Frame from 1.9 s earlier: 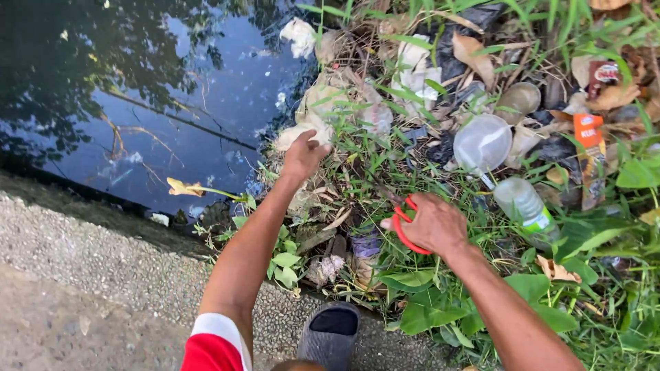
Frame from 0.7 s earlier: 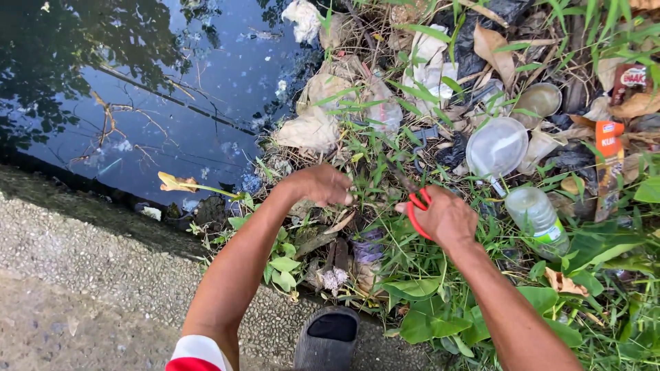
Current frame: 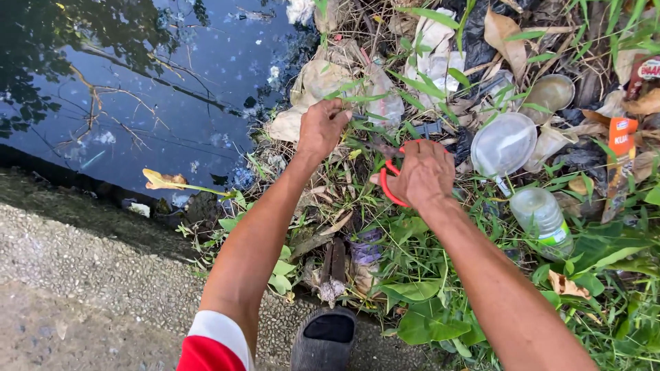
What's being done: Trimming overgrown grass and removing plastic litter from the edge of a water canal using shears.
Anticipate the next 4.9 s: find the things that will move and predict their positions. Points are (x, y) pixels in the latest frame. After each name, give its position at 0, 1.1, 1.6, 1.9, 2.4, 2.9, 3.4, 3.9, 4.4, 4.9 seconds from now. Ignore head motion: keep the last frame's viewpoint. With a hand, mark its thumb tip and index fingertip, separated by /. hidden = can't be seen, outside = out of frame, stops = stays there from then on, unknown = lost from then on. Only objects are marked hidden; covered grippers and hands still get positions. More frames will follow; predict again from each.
red-handled shears: (389, 161) (382, 149) (380, 164) (405, 182) (400, 165) (394, 174) (535, 294) (558, 294) (540, 260) (528, 248)
leafy grass sprig: (421, 89) (421, 89) (421, 89) (396, 85) (383, 77) (384, 83) (447, 217) hidden hidden hidden
left hand: (349, 117)/(344, 108) (341, 96)/(329, 82) (356, 103)/(359, 98) (387, 105)/(382, 93) (378, 101)/(373, 101) (383, 112)/(374, 108) (443, 224)/(428, 212) (462, 220)/(455, 207) (491, 177)/(491, 162) (490, 158)/(495, 155)
right hand: (374, 181)/(411, 148) (368, 167)/(403, 137) (377, 171)/(397, 160) (390, 185)/(420, 174) (382, 177)/(420, 157) (379, 180)/(408, 175) (519, 305)/(555, 282) (543, 302)/(577, 288) (534, 271)/(558, 259) (524, 258)/(543, 248)

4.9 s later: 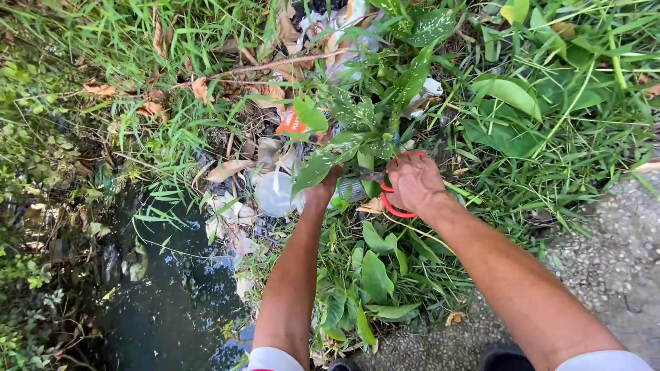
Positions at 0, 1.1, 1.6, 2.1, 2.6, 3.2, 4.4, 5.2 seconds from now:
red-handled shears: (385, 184) (367, 189) (431, 178) (422, 174) (422, 170) (453, 186) (396, 208) (388, 203)
left hand: (321, 161)/(324, 154) (333, 218)/(334, 204) (367, 162)/(367, 147) (387, 147)/(381, 131) (391, 150)/(387, 134) (341, 185)/(343, 177) (342, 154)/(334, 129) (325, 152)/(320, 132)
right hand: (390, 194)/(399, 168) (367, 197)/(377, 175) (432, 188)/(442, 162) (437, 175)/(439, 174) (422, 172)/(439, 173) (438, 193)/(466, 179) (384, 224)/(409, 190) (376, 212)/(401, 195)

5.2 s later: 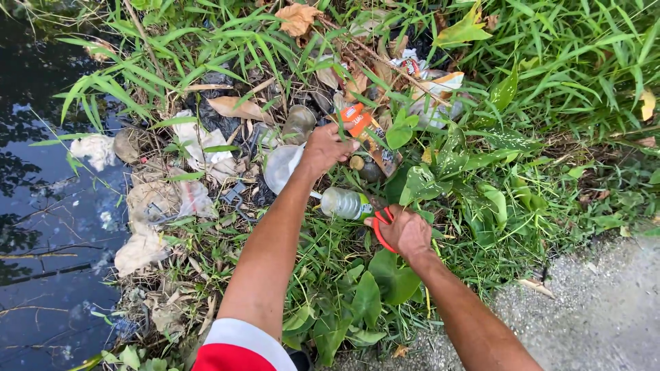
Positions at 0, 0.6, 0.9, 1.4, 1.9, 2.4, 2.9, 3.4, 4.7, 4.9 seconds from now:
red-handled shears: (379, 218) (360, 212) (392, 225) (494, 236) (516, 207) (469, 193) (471, 197) (523, 254) (455, 155) (438, 162)
left hand: (358, 146)/(355, 126) (357, 147)/(355, 136) (375, 124)/(371, 114) (383, 171)/(381, 159) (414, 235)/(411, 222) (375, 214)/(366, 206) (476, 179)/(472, 178) (476, 204)/(468, 205) (408, 196)/(405, 195) (403, 202)/(397, 199)
right hand: (367, 222)/(391, 217) (349, 215)/(373, 211) (378, 227)/(403, 224) (476, 243)/(502, 246) (504, 213)/(517, 215) (465, 199)/(475, 194) (467, 199)/(476, 197) (518, 255)/(530, 253) (456, 162)/(456, 145) (440, 170)/(438, 154)

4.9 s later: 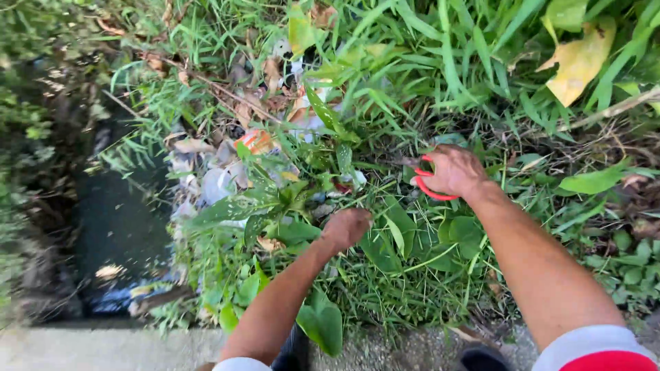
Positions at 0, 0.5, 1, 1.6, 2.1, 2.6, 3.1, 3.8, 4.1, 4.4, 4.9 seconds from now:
red-handled shears: (421, 170) (426, 187) (428, 191) (440, 178) (446, 180) (443, 178) (433, 186) (388, 162) (371, 157) (394, 149) (436, 157)
long-bladed grass stalk: hidden hidden hidden hidden hidden hidden (342, 154) (301, 142) (305, 146) (322, 141) hidden
left hand: (366, 222)/(368, 216) (350, 183)/(326, 173) (363, 189)/(359, 181) (351, 182)/(341, 174) (355, 187)/(358, 179) (366, 198)/(357, 189) (348, 157)/(353, 153) (325, 149)/(321, 140) (324, 151)/(321, 138) (326, 151)/(324, 138) (381, 215)/(373, 193)
right hand: (417, 182)/(427, 157) (426, 204)/(432, 181) (432, 209)/(433, 186) (439, 197)/(452, 174) (447, 197)/(460, 175) (444, 194)/(458, 175) (436, 205)/(440, 171) (387, 188)/(397, 146) (371, 186)/(374, 140) (391, 169)/(408, 141) (426, 184)/(451, 153)

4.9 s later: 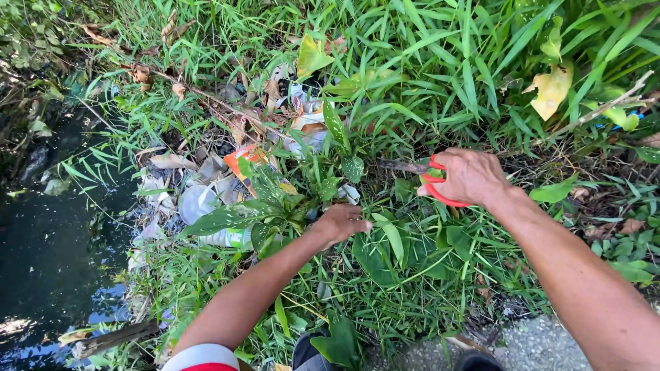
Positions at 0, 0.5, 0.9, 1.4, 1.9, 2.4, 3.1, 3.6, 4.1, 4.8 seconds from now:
red-handled shears: (427, 173) (425, 180) (417, 190) (392, 193) (391, 202) (419, 194) (399, 192) (400, 190) (386, 194) (412, 200)
left hand: (371, 226)/(361, 206) (324, 159)/(301, 141) (332, 152)/(331, 148) (355, 197)/(357, 190) (355, 202)/(356, 196) (356, 236)/(355, 222) (358, 190)/(349, 182) (351, 207)/(348, 199) (352, 215)/(346, 205) (352, 203)/(342, 184)
right hand: (419, 195)/(439, 170) (420, 202)/(437, 179) (417, 214)/(424, 183) (399, 218)/(400, 178) (400, 209)/(400, 191) (422, 215)/(423, 180) (399, 212)/(407, 178) (404, 208)/(406, 175) (396, 208)/(391, 178) (407, 217)/(420, 188)

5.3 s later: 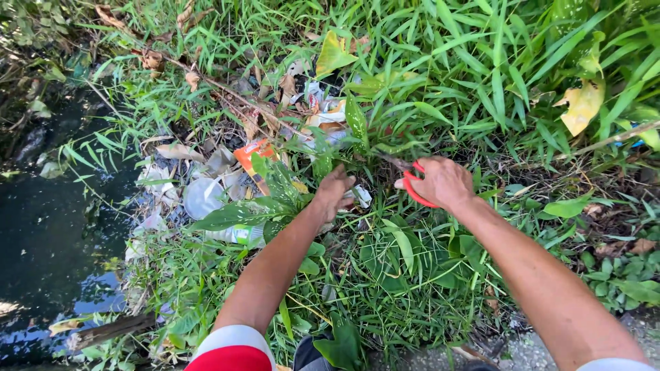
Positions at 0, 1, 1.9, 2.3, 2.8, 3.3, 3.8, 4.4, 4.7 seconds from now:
red-handled shears: (407, 172) (442, 219) (399, 213) (405, 211) (419, 217) (419, 215) (414, 214) (369, 206) (381, 209)
left hand: (352, 179)/(340, 165) (380, 226)/(383, 216) (355, 182)/(357, 186) (357, 194)/(363, 197) (367, 200)/(356, 200) (341, 180)/(312, 169) (342, 190)/(341, 182) (342, 188)/(342, 185) (344, 188)/(345, 187)
right hand: (397, 185)/(420, 164) (427, 227)/(439, 223) (381, 198)/(389, 216) (388, 211)/(403, 219) (405, 228)/(424, 225) (401, 216)/(411, 222) (400, 224)/(418, 218) (367, 216)/(383, 200) (378, 218)/(393, 205)

